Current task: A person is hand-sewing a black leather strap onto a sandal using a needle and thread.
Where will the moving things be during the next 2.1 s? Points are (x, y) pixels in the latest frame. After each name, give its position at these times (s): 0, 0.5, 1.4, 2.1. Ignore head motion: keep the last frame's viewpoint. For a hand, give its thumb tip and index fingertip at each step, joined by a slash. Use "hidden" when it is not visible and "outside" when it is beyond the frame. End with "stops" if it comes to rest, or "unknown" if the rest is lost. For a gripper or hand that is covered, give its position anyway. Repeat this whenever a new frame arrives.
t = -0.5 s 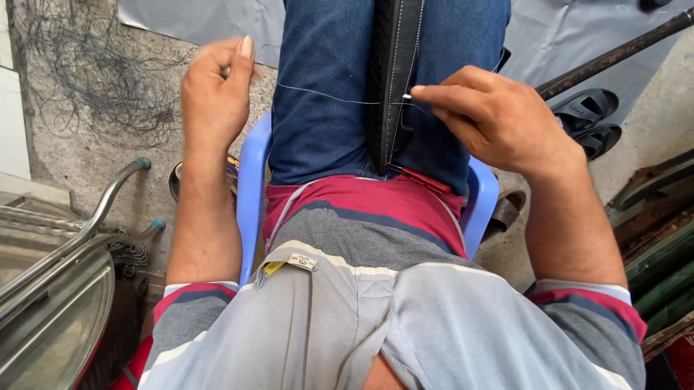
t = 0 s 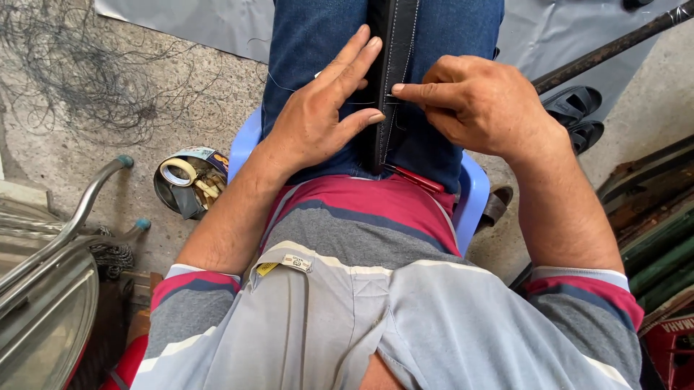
metal sewing needle (awl): (393, 95) (390, 95) (369, 92) (374, 90)
thin pale sewing thread: (284, 87) (282, 89) (362, 104) hidden
left hand: (378, 119)/(377, 43) (380, 119)/(378, 47) (379, 126)/(382, 43) (340, 122)/(344, 117)
right hand: (429, 99)/(397, 88) (423, 105)/(397, 90) (396, 94)/(390, 93) (408, 102)/(384, 74)

